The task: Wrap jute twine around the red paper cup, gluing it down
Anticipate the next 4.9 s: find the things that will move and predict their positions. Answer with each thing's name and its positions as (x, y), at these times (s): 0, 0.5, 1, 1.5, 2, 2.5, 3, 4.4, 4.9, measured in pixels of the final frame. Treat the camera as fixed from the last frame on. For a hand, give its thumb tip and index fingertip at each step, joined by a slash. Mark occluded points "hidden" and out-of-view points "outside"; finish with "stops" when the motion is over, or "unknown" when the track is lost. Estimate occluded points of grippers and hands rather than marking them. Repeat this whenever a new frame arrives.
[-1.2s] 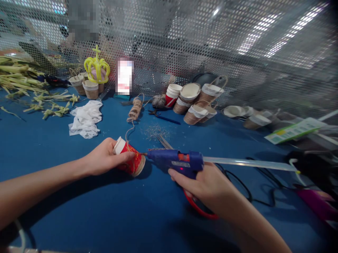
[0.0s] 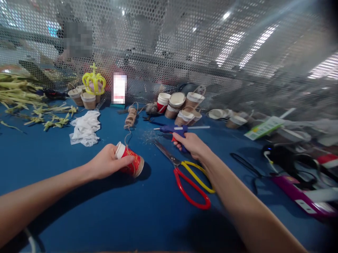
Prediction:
red paper cup: (130, 160) (131, 161) (135, 166) (133, 168) (134, 171) (136, 171) (134, 171) (134, 169) (126, 155)
jute twine strand: (127, 136) (127, 136) (141, 137) (159, 136) (156, 138) (152, 142) (152, 144) (141, 150) (137, 139)
left hand: (135, 158)/(128, 169) (136, 162)/(129, 173) (138, 167)/(127, 178) (139, 160)/(134, 168) (140, 165)/(134, 173) (140, 171)/(134, 178) (137, 173)/(128, 182) (138, 165)/(132, 173) (131, 144)/(131, 151)
right hand: (172, 134)/(174, 142) (163, 135)/(165, 145) (139, 147)/(137, 150) (154, 140)/(153, 144) (150, 142)/(150, 146) (146, 146)/(147, 151) (147, 148)/(147, 154) (145, 147)/(146, 153) (138, 160)/(140, 159)

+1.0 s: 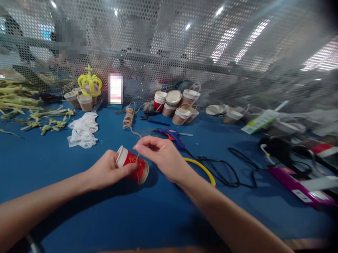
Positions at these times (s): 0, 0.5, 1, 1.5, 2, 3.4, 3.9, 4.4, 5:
red paper cup: (133, 165) (132, 167) (133, 170) (134, 170) (133, 170) (133, 168) (125, 155) stops
jute twine strand: (138, 136) (155, 134) (153, 136) (149, 141) (149, 142) (139, 150) (134, 138) stops
left hand: (137, 166)/(126, 177) (137, 159)/(132, 167) (139, 164)/(133, 172) (138, 170)/(133, 177) (136, 172)/(127, 182) (136, 165)/(131, 172) (129, 144)/(129, 151) (131, 146)/(132, 152) (131, 146)/(132, 152)
right hand: (136, 146)/(135, 149) (151, 139)/(150, 143) (147, 140)/(147, 145) (144, 145)/(144, 150) (144, 146)/(145, 153) (143, 146)/(144, 152) (137, 159)/(139, 158) (139, 159)/(142, 160) (139, 159)/(143, 161)

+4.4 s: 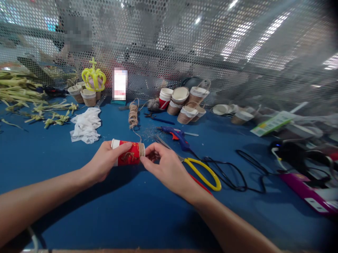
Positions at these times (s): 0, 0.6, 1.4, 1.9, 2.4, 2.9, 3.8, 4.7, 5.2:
red paper cup: (128, 153) (129, 153) (130, 154) (135, 163) (132, 160) (132, 159) stops
blue hot glue gun: (177, 135) (177, 135) (177, 135) (177, 135) (177, 133) (178, 132) hidden (178, 165) (178, 165)
jute twine strand: (138, 136) (138, 136) (138, 136) (129, 141) (125, 133) stops
left hand: (134, 144)/(135, 149) (134, 144)/(135, 149) (135, 143)/(139, 148) (141, 162)/(137, 168) (138, 153)/(133, 162) (139, 153)/(132, 163) (136, 150)/(136, 158) (136, 149)/(137, 157) (137, 149)/(140, 156)
right hand: (143, 157)/(146, 158) (142, 158)/(146, 160) (148, 155)/(152, 160) (148, 149)/(135, 146) (165, 130)/(158, 134) (176, 137)/(176, 134) unknown

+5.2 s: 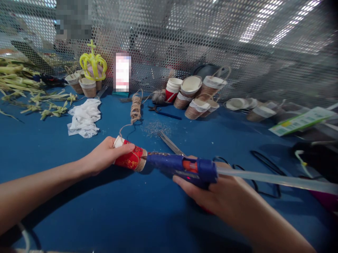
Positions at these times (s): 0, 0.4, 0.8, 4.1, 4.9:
left hand: (137, 146)/(140, 155) (137, 149)/(137, 159) (138, 152)/(138, 163) (139, 155)/(141, 163) (140, 157)/(144, 164)

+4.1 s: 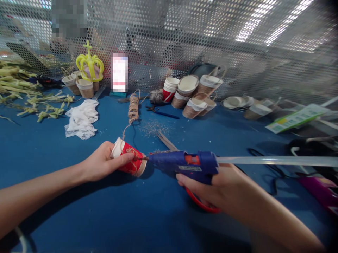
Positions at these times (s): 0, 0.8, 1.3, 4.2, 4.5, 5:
left hand: (136, 155)/(139, 163) (137, 157)/(142, 164) (136, 158)/(133, 170) (136, 158)/(134, 169) (136, 157)/(139, 164) (136, 156)/(138, 165)

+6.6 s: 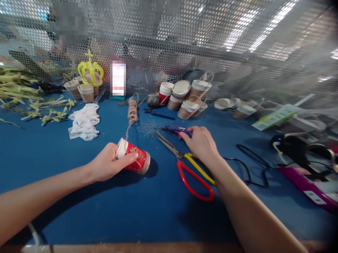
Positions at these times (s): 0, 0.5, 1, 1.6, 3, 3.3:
red paper cup: (134, 157) (136, 163) (135, 161) (135, 161) (135, 163) (137, 164)
jute twine strand: (128, 131) (128, 137) (130, 138) (152, 137) (154, 138) (151, 140)
left hand: (139, 156)/(132, 167) (140, 167)/(137, 177) (135, 168)/(125, 178) (141, 155)/(138, 163) (141, 156)/(139, 163) (144, 163)/(138, 171)
right hand: (181, 132)/(183, 132) (127, 153)/(126, 146) (128, 161)/(133, 163) (154, 143)/(153, 140) (156, 144)/(154, 141) (153, 144)/(151, 141)

